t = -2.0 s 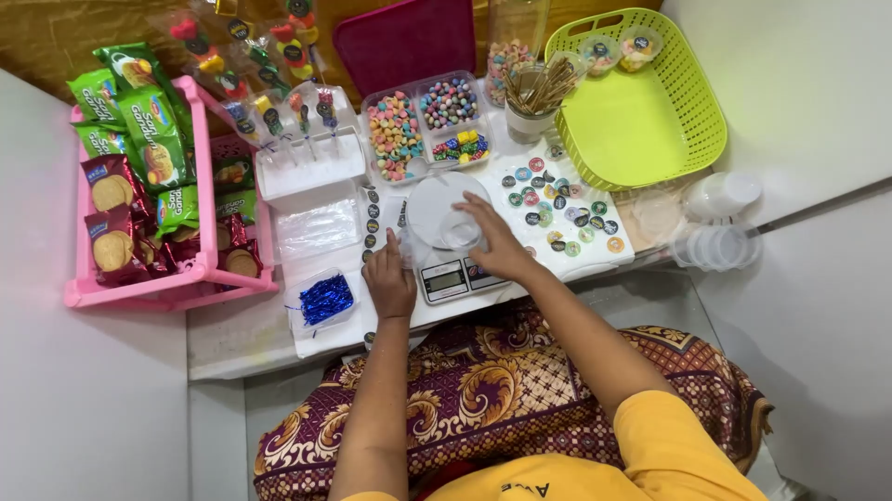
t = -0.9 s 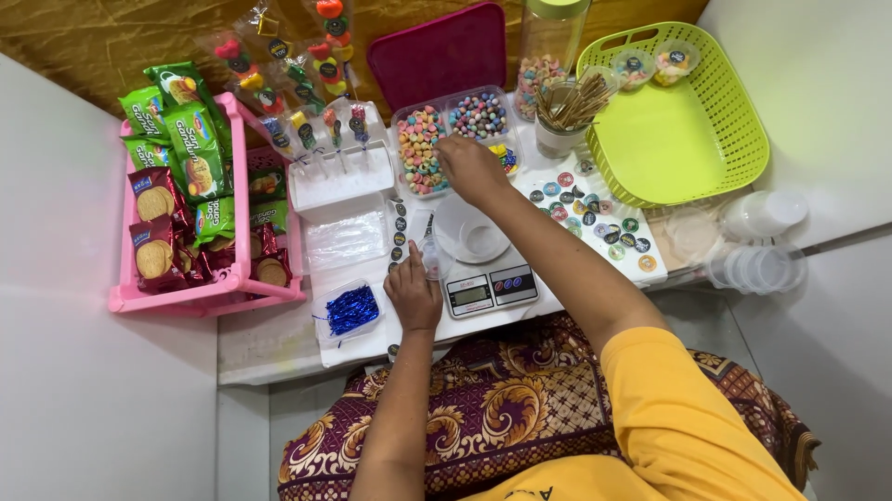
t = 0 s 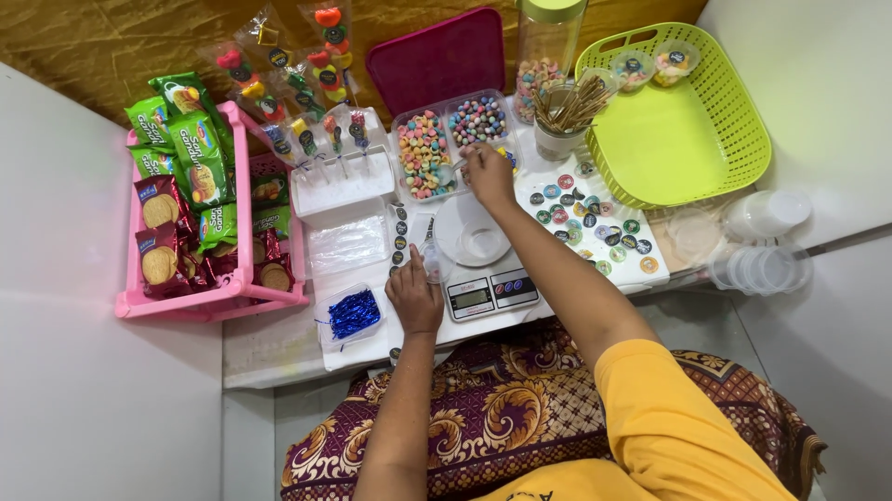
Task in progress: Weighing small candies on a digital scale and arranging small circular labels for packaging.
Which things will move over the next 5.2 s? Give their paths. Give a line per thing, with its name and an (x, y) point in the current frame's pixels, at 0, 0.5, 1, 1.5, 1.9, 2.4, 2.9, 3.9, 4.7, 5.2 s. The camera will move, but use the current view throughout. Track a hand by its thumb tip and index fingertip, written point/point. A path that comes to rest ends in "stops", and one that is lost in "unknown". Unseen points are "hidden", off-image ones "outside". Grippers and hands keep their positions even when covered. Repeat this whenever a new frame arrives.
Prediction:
small metal spoon: (459, 164) (472, 171) (484, 176) (496, 232) (498, 233) (488, 245) (489, 246) hidden (468, 174) (493, 190)
portion of pastel candies: hidden (442, 178) (451, 180) (475, 240) stops
left hand: (437, 269)/(415, 245) (449, 275)/(415, 246) stops
right hand: (469, 152)/(461, 157) (496, 159)/(482, 160) (519, 162)/(505, 164) (509, 236)/(498, 234) (509, 241)/(501, 238) (498, 251)/(497, 251) (496, 252)/(496, 250) (421, 156)/(423, 158) (499, 160)/(485, 161) (533, 178)/(518, 180)

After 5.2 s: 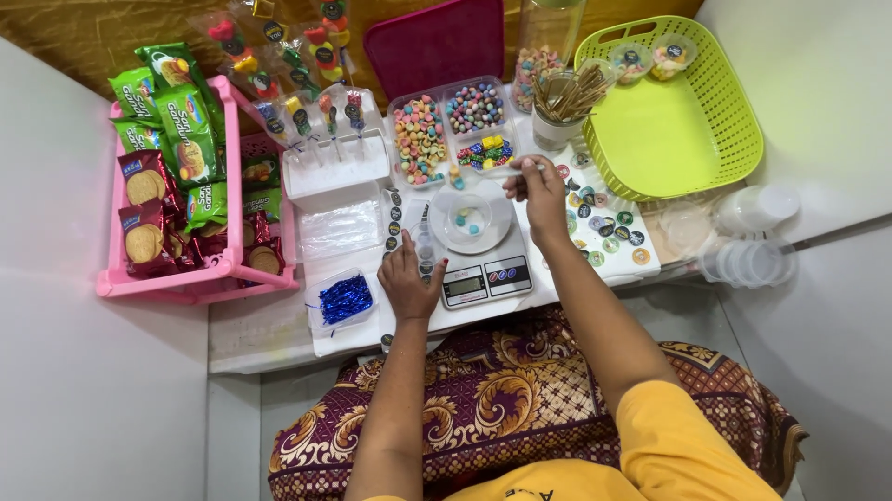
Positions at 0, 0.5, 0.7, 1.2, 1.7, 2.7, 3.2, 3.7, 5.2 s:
small metal spoon: (489, 174) (485, 216) (484, 222) (484, 225) (482, 222) (481, 224) (486, 213) (481, 229) (490, 220)
right hand: (529, 162)/(514, 165) (486, 229)/(483, 216) (491, 227)/(483, 222) (494, 225)/(486, 224) (491, 227)/(484, 223) (487, 231)/(483, 225) (499, 224)/(491, 220) (488, 232)/(482, 228) (499, 226)/(494, 221)

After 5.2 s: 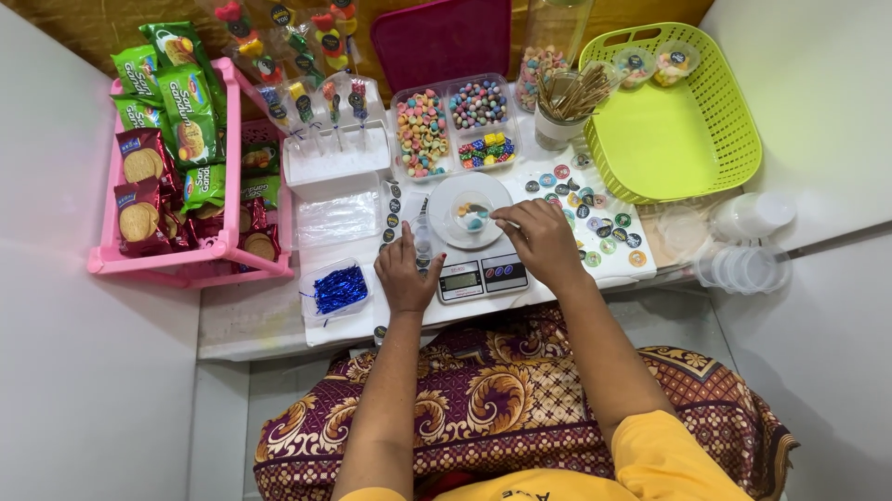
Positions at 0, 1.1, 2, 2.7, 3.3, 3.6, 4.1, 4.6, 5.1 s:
small metal spoon: (489, 214) (481, 214) hidden (466, 148) (495, 163) (498, 202) (492, 214) (491, 213) (485, 209)
right hand: (498, 221)/(493, 216) (491, 221)/(485, 216) (445, 130)/(451, 132) (482, 130)/(472, 134) (527, 149)/(512, 150) (508, 198)/(499, 197) (507, 220)/(500, 216) (505, 221)/(496, 217) (495, 224)/(488, 218)

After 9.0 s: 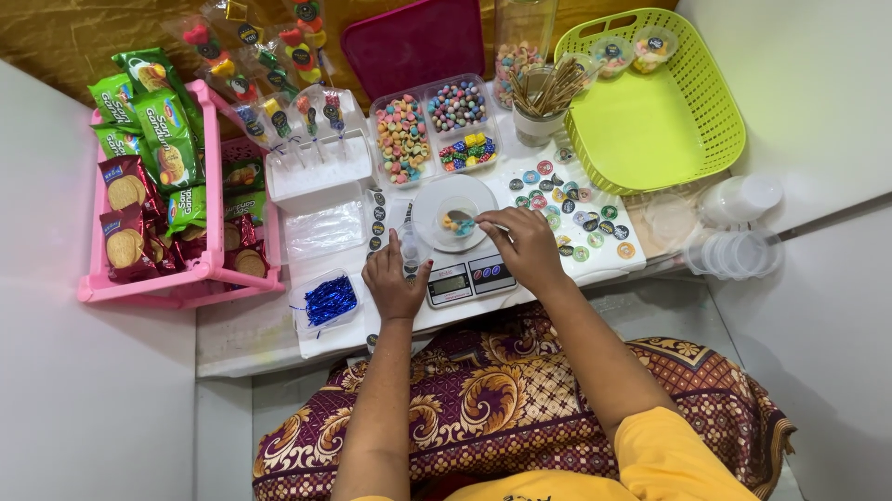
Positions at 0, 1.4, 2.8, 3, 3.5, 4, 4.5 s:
small metal spoon: (472, 220) (471, 228) (479, 220) (473, 224) (472, 220) (472, 227) (462, 183)
right hand: (482, 224)/(475, 219) (478, 231)/(473, 227) (486, 224)/(480, 219) (482, 227)/(476, 221) (483, 226)/(476, 222) (478, 229)/(475, 225) (462, 182)/(460, 180)

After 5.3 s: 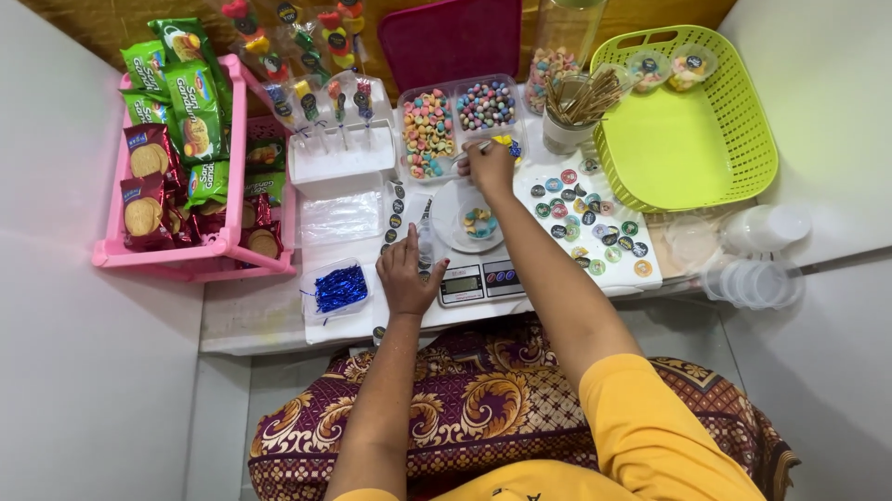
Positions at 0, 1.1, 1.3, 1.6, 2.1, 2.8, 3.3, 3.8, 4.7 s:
small metal spoon: (463, 156) (518, 214) (514, 223) (498, 227) stops
right hand: (469, 147)/(466, 148) (543, 205)/(532, 205) (527, 220)/(518, 217) (511, 231)/(503, 228) (514, 231)/(505, 230) (519, 228)/(508, 226) (509, 232)/(503, 229) stops

